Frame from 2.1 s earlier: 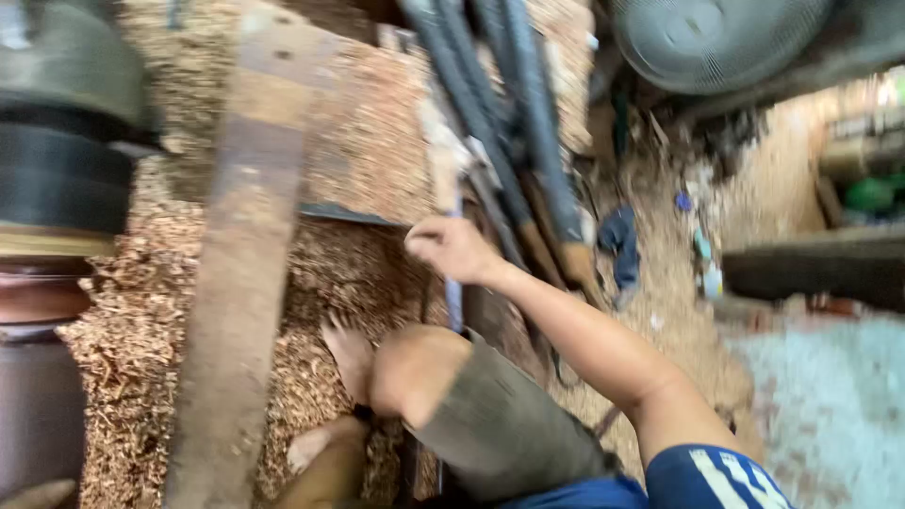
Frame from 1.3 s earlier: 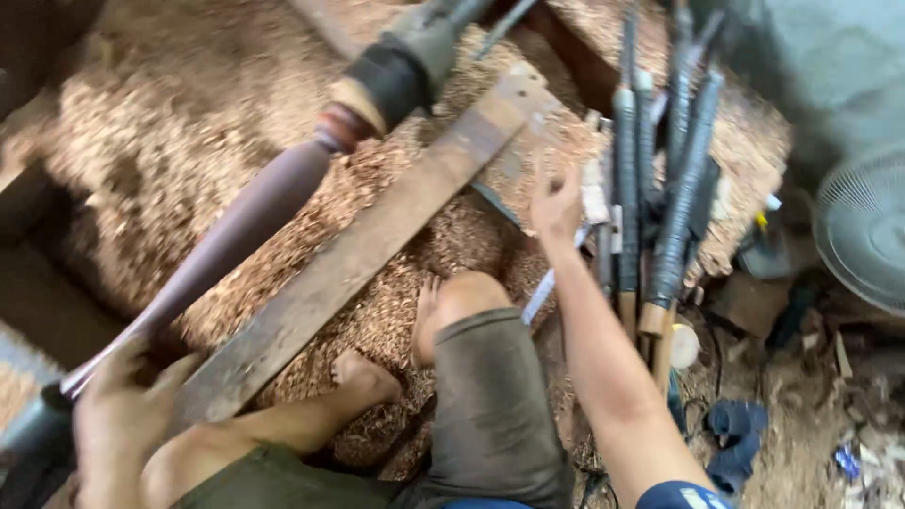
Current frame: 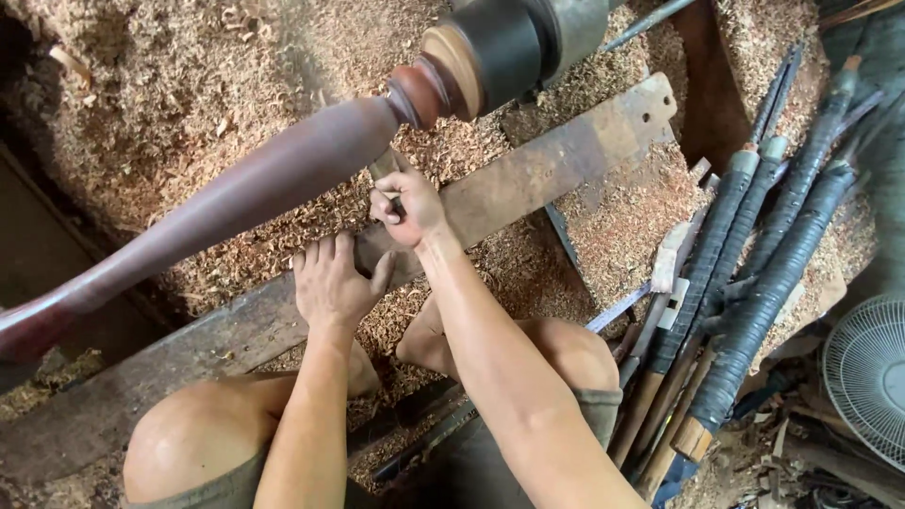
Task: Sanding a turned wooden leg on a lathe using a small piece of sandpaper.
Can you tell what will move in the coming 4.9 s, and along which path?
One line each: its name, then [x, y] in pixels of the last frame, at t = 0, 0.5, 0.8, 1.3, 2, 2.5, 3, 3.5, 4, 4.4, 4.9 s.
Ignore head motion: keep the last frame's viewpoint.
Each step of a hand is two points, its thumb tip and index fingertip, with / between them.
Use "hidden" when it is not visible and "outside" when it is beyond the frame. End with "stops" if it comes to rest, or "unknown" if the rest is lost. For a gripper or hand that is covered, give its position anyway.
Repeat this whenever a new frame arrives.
small piece of brown sandpaper: [386, 168] [385, 167] [377, 172] [355, 212] [345, 184] [346, 182] [367, 151] [400, 136] [378, 140] [369, 150] [348, 171]
left hand: [391, 257]/[346, 234] [390, 254]/[347, 233] [391, 254]/[347, 232] [370, 254]/[350, 230] [369, 171]/[307, 97] [365, 188]/[330, 88] [389, 151]/[375, 127] [413, 135]/[412, 136] [403, 137]/[389, 125] [397, 145]/[387, 102] [375, 177]/[363, 103]
right hand: [380, 184]/[375, 143] [377, 181]/[368, 162] [372, 183]/[365, 154] [359, 200]/[345, 188] [354, 197]/[360, 204] [349, 183]/[352, 191] [382, 159]/[384, 185] [411, 140]/[407, 163] [399, 149]/[396, 166] [389, 155]/[388, 175] [364, 173]/[373, 190]

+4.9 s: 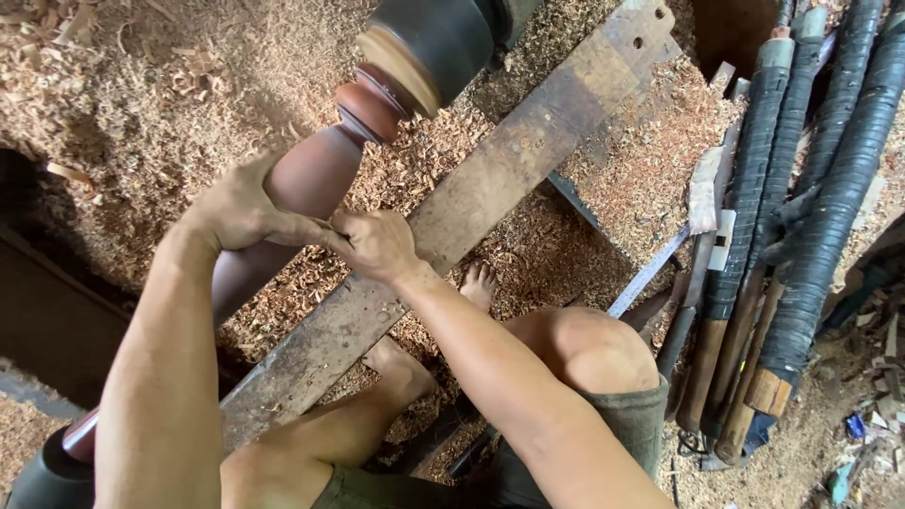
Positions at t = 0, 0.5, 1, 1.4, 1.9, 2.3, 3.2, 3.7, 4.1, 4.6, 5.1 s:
small piece of brown sandpaper: [300, 236] [300, 234] [322, 194] [342, 176] [311, 221] [285, 254] [303, 203] [335, 148] [336, 152] [331, 157] [322, 160]
left hand: [320, 243]/[293, 160] [322, 236]/[301, 175] [346, 186]/[333, 155] [362, 177]/[360, 165] [329, 219]/[315, 165] [302, 258]/[292, 197] [325, 210]/[275, 143] [338, 126]/[309, 147] [344, 131]/[313, 157] [349, 135]/[302, 146] [343, 140]/[294, 142]
right hand: [320, 229]/[338, 238] [321, 230]/[340, 243] [340, 200]/[344, 219] [358, 187]/[355, 207] [328, 225]/[335, 235] [304, 255]/[332, 260] [321, 214]/[325, 221] [337, 152]/[337, 178] [337, 147]/[341, 179] [335, 146]/[342, 183] [326, 151]/[333, 187]

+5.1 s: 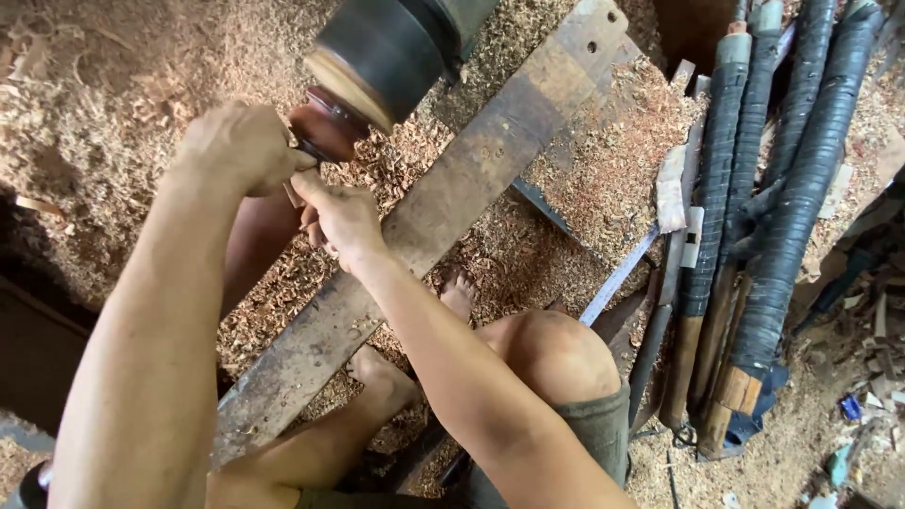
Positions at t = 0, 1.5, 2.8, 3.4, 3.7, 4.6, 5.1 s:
small piece of brown sandpaper: [293, 192] [181, 339] [380, 438] [341, 372] [361, 188] [347, 179] [340, 184]
left hand: [313, 171]/[263, 176] [131, 307]/[106, 297] [376, 448]/[368, 421] [332, 375]/[300, 369] [333, 327]/[285, 331] [329, 328]/[276, 329] [331, 326]/[278, 327]
right hand: [297, 182]/[307, 217] [202, 343]/[229, 337] [409, 422]/[385, 386] [363, 381]/[352, 353] [353, 216]/[355, 217] [355, 196]/[343, 186] [348, 190]/[328, 152]

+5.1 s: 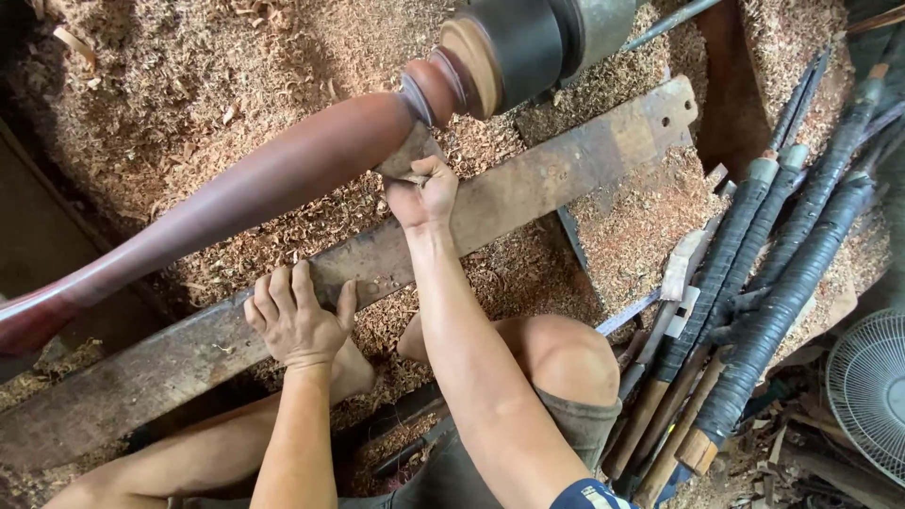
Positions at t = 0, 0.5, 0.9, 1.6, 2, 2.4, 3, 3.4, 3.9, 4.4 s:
right hand: [416, 161]/[409, 121] [402, 162]/[395, 143] [391, 170]/[402, 123] [393, 153]/[399, 125] [401, 149]/[393, 127] [398, 152]/[397, 121] [396, 151]/[398, 111] [411, 149]/[398, 115] stops

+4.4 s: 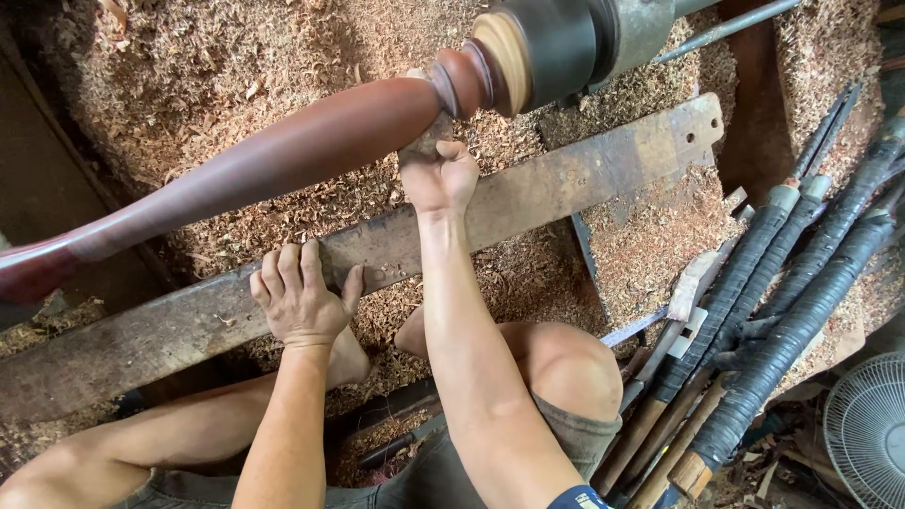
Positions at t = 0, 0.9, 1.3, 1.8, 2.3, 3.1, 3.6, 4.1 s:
small piece of brown sandpaper: [428, 136] [428, 137] [421, 138] [431, 134] [430, 138] [406, 153] [419, 135] [453, 212]
left hand: [358, 265]/[309, 240] [357, 264]/[309, 239] [357, 262]/[309, 237] [356, 260]/[310, 234] [359, 261]/[310, 236] [358, 261]/[309, 235] [358, 255]/[313, 229] [446, 169]/[439, 132]
right hand: [444, 143]/[432, 109] [444, 139]/[431, 104] [423, 140]/[423, 105] [440, 127]/[443, 106] [445, 127]/[441, 103] [425, 139]/[414, 126] [437, 135]/[443, 112] [450, 140]/[446, 119]

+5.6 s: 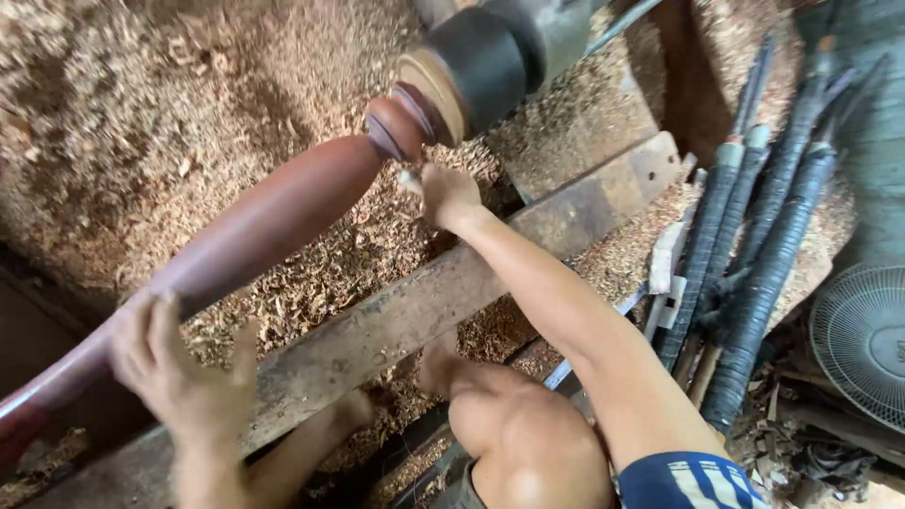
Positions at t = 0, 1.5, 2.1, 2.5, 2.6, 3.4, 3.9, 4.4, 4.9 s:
small piece of brown sandpaper: [412, 181] [503, 447] [448, 325] [482, 351] [480, 389] [535, 423] [513, 307] [502, 259] [468, 160]
left hand: [255, 317]/[174, 293] [497, 473]/[482, 430] [417, 345]/[422, 340] [437, 394]/[438, 352] [444, 426]/[441, 375] [499, 395]/[516, 364] [503, 323]/[496, 322] [485, 272]/[480, 256] [475, 140]/[468, 137]
right hand: [417, 189]/[435, 183] [551, 473]/[544, 440] [505, 356]/[494, 321] [543, 386]/[516, 300] [543, 415]/[513, 328] [572, 433]/[561, 422] [542, 329]/[519, 286] [508, 277]/[509, 260] [462, 191]/[463, 185]

